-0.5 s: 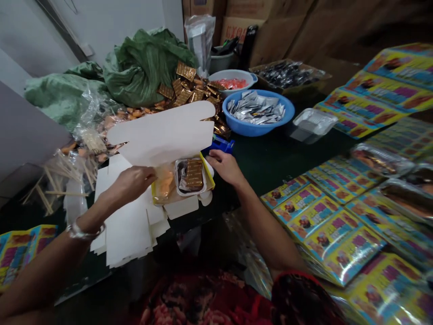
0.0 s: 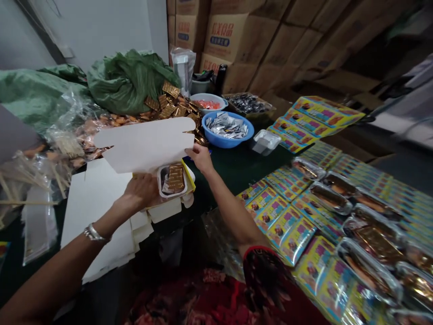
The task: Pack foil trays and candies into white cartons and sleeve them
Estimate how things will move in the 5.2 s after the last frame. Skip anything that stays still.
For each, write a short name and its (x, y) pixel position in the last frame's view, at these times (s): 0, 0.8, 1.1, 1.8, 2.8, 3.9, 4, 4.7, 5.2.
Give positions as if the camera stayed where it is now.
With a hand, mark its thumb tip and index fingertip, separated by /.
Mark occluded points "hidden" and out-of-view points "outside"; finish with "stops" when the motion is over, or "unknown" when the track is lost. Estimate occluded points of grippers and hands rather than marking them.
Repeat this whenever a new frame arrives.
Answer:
colorful carton with white interior: (157, 168) (156, 169) (156, 167) (161, 185) (167, 190) (152, 173) (156, 172) (137, 194) (124, 199)
clear packet of orange candy: hidden hidden (143, 183) (149, 192) hidden hidden hidden hidden hidden
left hand: (155, 187)/(153, 184) (170, 186)/(172, 173) (112, 156)/(112, 150) (135, 186)/(135, 176) (131, 193)/(142, 185) (143, 169)/(150, 164) (150, 173)/(153, 156) (91, 194)/(104, 189) (85, 195)/(86, 187)
right hand: (185, 149)/(185, 150) (189, 151)/(188, 152) (188, 149)/(191, 152) (189, 168)/(185, 167) (199, 187)/(187, 175) (169, 172)/(162, 160) (169, 163)/(163, 157) (149, 191)/(138, 180) (141, 195)/(131, 185)

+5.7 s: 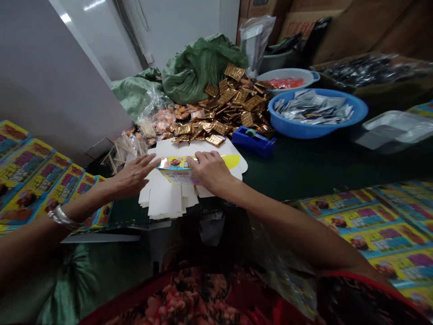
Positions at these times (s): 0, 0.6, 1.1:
left hand: (147, 178)/(159, 161) (159, 167)/(160, 169) (150, 173)/(163, 158)

